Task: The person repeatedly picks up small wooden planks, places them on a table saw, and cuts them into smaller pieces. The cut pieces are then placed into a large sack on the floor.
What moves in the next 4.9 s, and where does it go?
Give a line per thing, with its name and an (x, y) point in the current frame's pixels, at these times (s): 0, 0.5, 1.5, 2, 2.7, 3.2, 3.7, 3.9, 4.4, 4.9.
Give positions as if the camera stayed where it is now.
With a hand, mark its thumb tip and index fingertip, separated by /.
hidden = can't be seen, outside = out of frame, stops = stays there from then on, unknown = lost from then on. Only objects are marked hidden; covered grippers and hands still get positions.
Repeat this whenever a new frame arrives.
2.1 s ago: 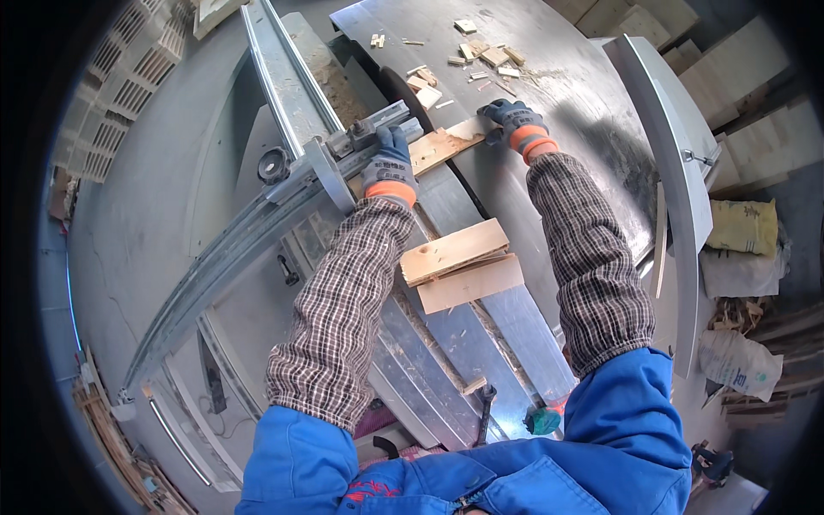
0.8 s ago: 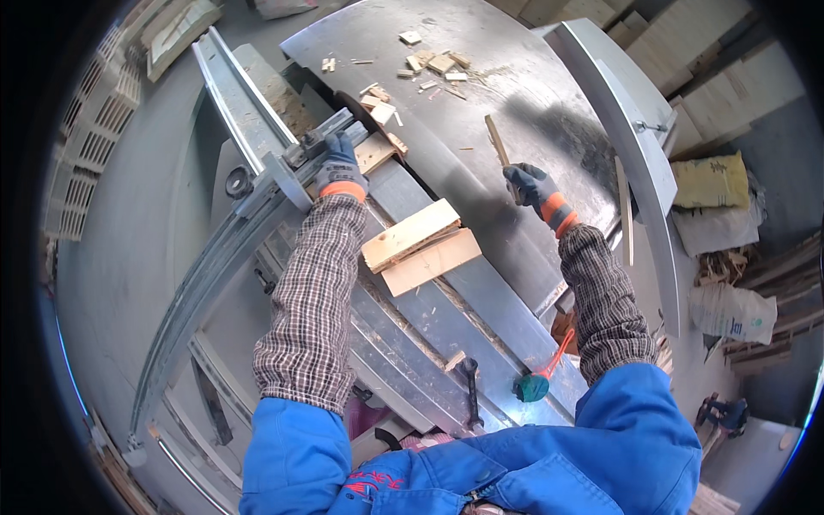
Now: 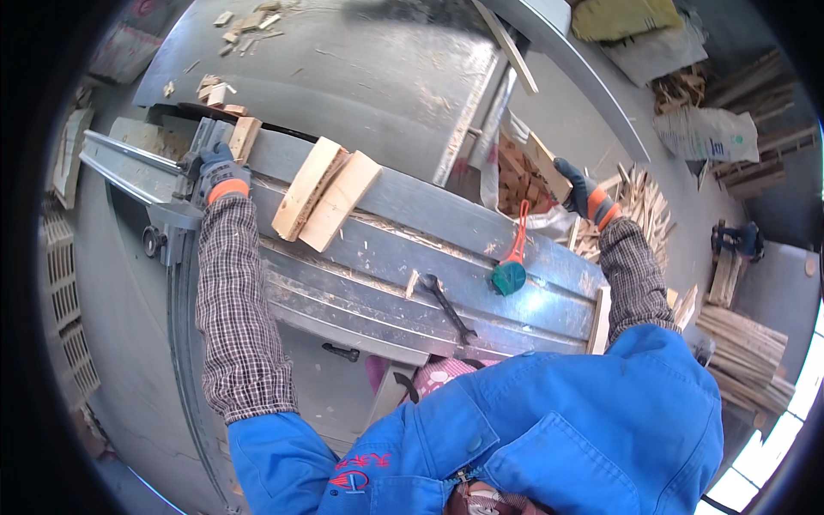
short wooden block: (242, 140) (301, 166) hidden hidden hidden hidden hidden hidden hidden hidden
stack of short wooden planks: (326, 194) (326, 194) (378, 204) (613, 366) (679, 366) (674, 376) stops
bundle of long pale planks: hidden hidden (641, 354) (641, 354) (641, 354) (641, 354) (639, 356) (639, 364) (621, 393) (504, 383)
metal sliding saw table with crosscut fence: (373, 251) (371, 230) stops
left hand: (243, 166)/(222, 147) (301, 182)/(281, 170) (343, 213)/(355, 211) (396, 322)/(399, 296) (448, 374)/(444, 365) (563, 390)/(559, 381) (603, 371)/(586, 361) (608, 382)/(599, 373) (560, 424)/(562, 410) (439, 432)/(440, 415)
right hand: (559, 159)/(549, 179) (535, 158)/(530, 159) (358, 247)/(397, 185) (608, 376)/(599, 329) (673, 369)/(681, 376) (658, 377)/(669, 378) (618, 385)/(621, 370) (610, 382)/(616, 365) (604, 408)/(600, 388) (511, 362)/(503, 352)

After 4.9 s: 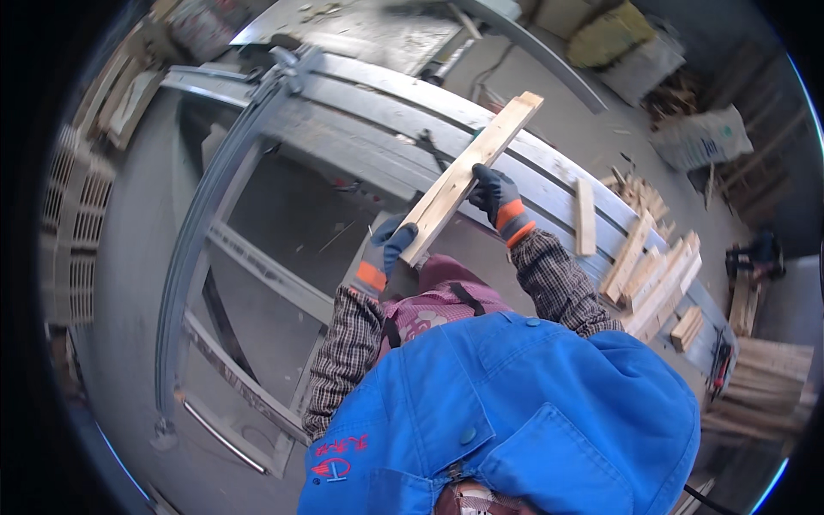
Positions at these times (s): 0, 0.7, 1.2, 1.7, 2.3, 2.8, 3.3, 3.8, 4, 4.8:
bundle of long pale planks: (471, 178) (366, 101) (365, 98) (376, 53) (350, 45) (351, 44) (359, 42) (364, 44) (412, 41) (422, 63)
left hand: (409, 227)/(413, 221) (326, 160)/(325, 159) (316, 158)/(311, 154) (345, 90)/(326, 76) (328, 84)/(306, 67) (327, 83)/(307, 62) (331, 79)/(314, 57) (326, 82)/(307, 62) (320, 83)/(307, 62) (327, 80)/(321, 68)
right hand: (477, 166)/(474, 173) (378, 97)/(379, 108) (398, 88)/(376, 78) (400, 40)/(385, 33) (368, 44)/(349, 38) (368, 43)/(348, 38) (374, 41)/(354, 35) (380, 43)/(363, 37) (419, 42)/(397, 44) (442, 61)/(422, 53)

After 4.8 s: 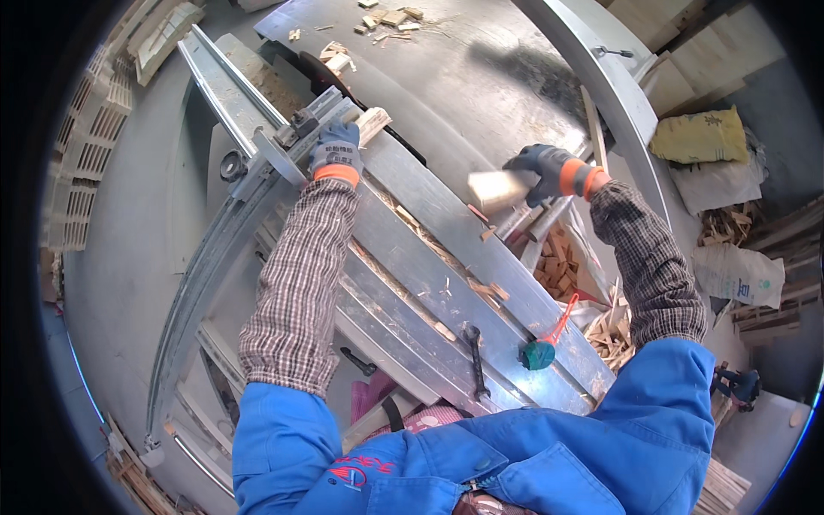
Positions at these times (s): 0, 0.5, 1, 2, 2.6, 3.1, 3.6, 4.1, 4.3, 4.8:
bundle of long pale planks: (502, 188) (489, 183) (435, 179) (349, 147) (351, 139) (351, 136) (353, 131) (348, 130) (346, 141) (335, 144)
short wooden block: (367, 127) (371, 257) stops
thin wooden strip: hidden (374, 170) (374, 170) (374, 170) (374, 170) (374, 170) (374, 170) (374, 170) (381, 175) (558, 157)
metal sliding saw table with crosscut fence: (427, 277) (415, 284) (415, 284) (415, 284) (402, 277) (402, 281) (403, 283) (399, 284) (404, 287) (412, 284)
left hand: (355, 154)/(350, 131) (382, 212)/(359, 206) (311, 185)/(308, 177) (328, 191)/(311, 155) (320, 190)/(308, 141) (321, 181)/(299, 137) (319, 173)/(303, 140) (322, 183)/(306, 140) (315, 181)/(298, 155) (310, 200)/(294, 173)
right hand: (532, 201)/(507, 170) (510, 152)/(475, 152) (448, 145)/(440, 155) (351, 138)/(356, 153) (347, 139)/(360, 153) (343, 143)/(349, 160) (343, 139)/(348, 155) (346, 137)/(353, 154) (364, 158)/(366, 170) (575, 160)/(574, 159)

